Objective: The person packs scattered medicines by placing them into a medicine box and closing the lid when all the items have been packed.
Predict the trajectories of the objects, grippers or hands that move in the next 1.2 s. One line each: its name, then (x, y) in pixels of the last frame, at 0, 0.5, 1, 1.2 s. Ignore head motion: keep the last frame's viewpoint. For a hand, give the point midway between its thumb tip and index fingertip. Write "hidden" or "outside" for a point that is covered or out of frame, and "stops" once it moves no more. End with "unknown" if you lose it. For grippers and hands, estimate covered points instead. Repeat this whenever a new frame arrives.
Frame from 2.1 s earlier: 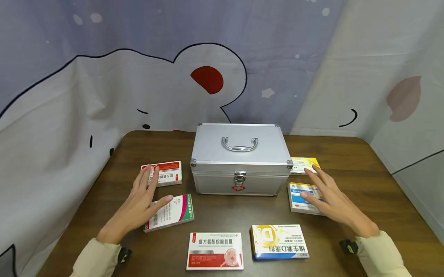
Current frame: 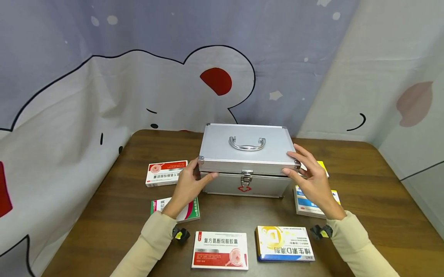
right hand: (286, 163) (289, 156) (292, 135) (293, 128)

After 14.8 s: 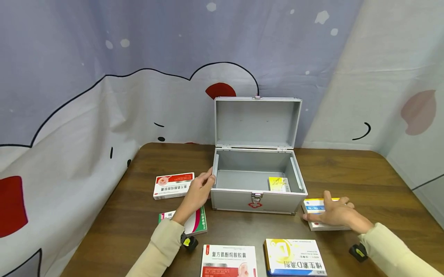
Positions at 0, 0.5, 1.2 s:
white medicine box with blue and yellow stripes: (327, 213) (331, 206) (323, 173)
right hand: (314, 204) (319, 196) (309, 168)

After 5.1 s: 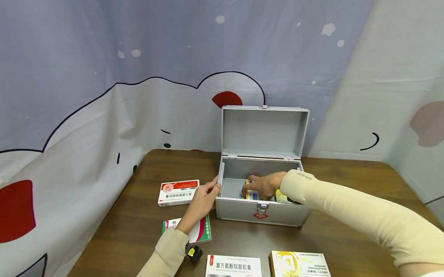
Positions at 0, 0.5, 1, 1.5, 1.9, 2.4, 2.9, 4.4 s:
white, gold and blue vitamin D box: (301, 268) (301, 268) (301, 268) (301, 268) (301, 268) (301, 270) (297, 251) (263, 181)
right hand: (253, 196) (255, 193) (259, 190) (268, 208) (278, 250) (282, 267) (281, 249) (252, 177)

